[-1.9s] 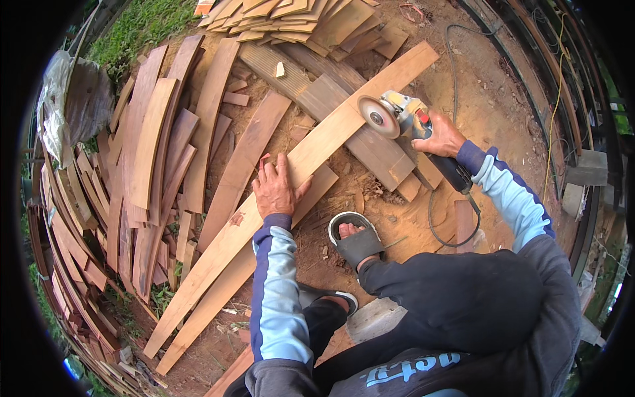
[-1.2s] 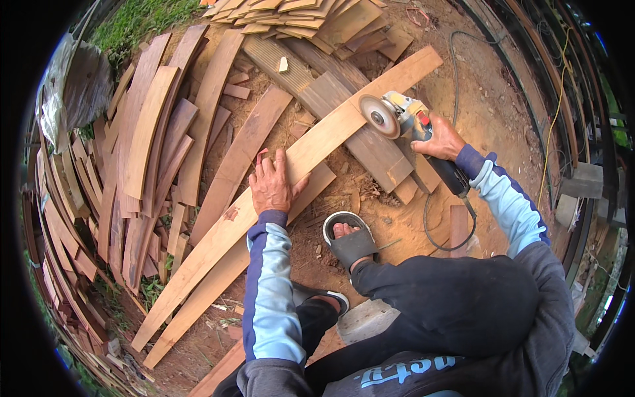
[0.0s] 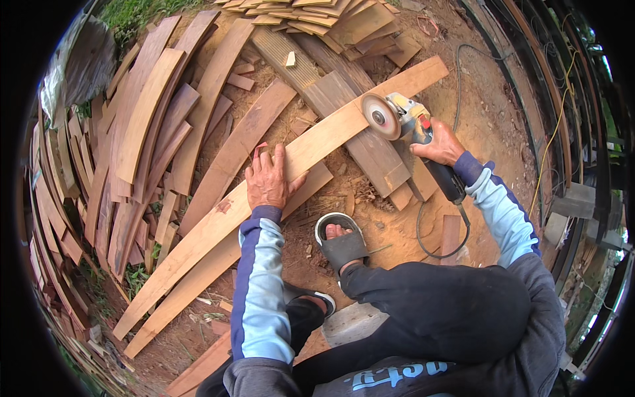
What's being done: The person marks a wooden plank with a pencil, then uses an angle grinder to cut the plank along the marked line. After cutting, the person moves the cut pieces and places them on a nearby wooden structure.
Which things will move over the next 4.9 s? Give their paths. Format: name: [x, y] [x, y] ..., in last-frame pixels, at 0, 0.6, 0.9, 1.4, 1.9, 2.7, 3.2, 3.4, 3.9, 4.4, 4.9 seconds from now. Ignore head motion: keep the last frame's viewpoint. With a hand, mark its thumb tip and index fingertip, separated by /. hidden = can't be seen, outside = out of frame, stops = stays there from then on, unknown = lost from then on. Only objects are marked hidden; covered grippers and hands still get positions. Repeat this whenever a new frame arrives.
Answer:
angle grinder: [418, 128] [417, 125] [416, 123] [416, 121] [415, 119] [413, 115] [411, 112] [411, 111] [414, 116] [416, 118] [412, 111]
right hand: [414, 146]/[424, 132] [413, 144]/[423, 129] [413, 142]/[424, 127] [412, 141]/[423, 126] [411, 138]/[423, 124] [409, 134]/[420, 120] [407, 132]/[417, 117] [407, 131]/[416, 115] [411, 135]/[420, 121] [412, 138]/[422, 123] [408, 131]/[417, 118]

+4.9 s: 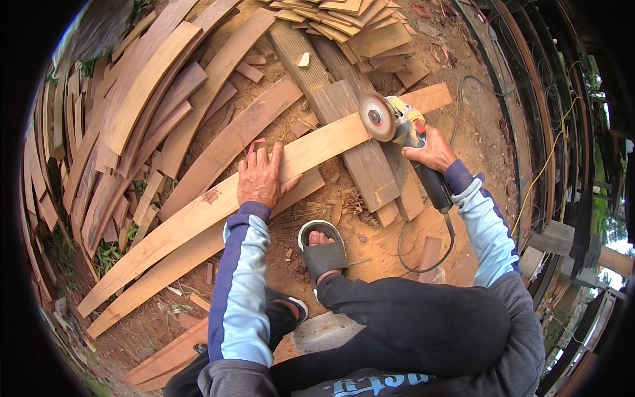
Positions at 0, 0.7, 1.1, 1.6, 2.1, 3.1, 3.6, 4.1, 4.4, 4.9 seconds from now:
angle grinder: [412, 132] [414, 137] [418, 144] [417, 144] [415, 140] [415, 141] [412, 135] [413, 134] [416, 140] [416, 144]
right hand: [405, 151]/[415, 139] [407, 155]/[416, 143] [411, 162]/[422, 151] [411, 162]/[422, 151] [409, 157]/[419, 146] [408, 160]/[421, 149] [405, 152]/[416, 140] [406, 152]/[415, 142] [408, 159]/[419, 147] [409, 163]/[422, 151]

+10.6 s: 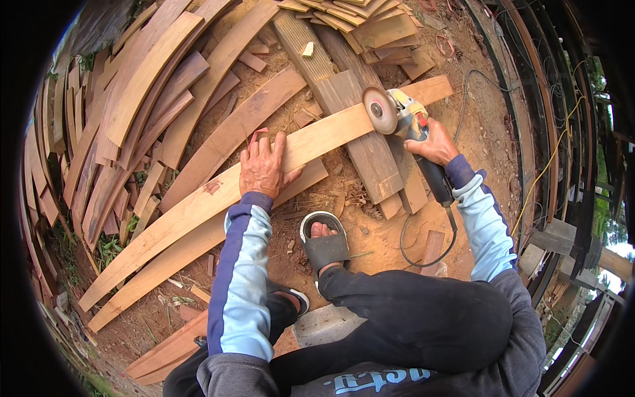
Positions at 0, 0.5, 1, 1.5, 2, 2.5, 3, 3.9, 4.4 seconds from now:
angle grinder: [414, 126] [413, 120] [449, 121] [468, 151] [468, 151] [458, 145] [447, 142] [440, 155] [430, 159]
long light wooden plank with a knot: [234, 180] [221, 186] [212, 186] [207, 193] stops
short light wooden plank piece: [422, 93] [422, 93] [422, 93] [411, 98] [364, 100] [145, 65] stops
left hand: [296, 170]/[280, 134] [295, 171]/[279, 136] [312, 161]/[286, 123] [378, 130]/[367, 101] [316, 137]/[306, 132] [150, 137]/[111, 142] [444, 211]/[421, 183] [433, 218]/[417, 184] [424, 226]/[401, 183]
right hand: [408, 143]/[421, 133] [407, 137]/[417, 125] [444, 121]/[446, 122] [471, 140]/[467, 142] [469, 143]/[461, 150] [461, 135]/[452, 143] [448, 138]/[436, 146] [454, 159]/[427, 156] [418, 171]/[413, 170]

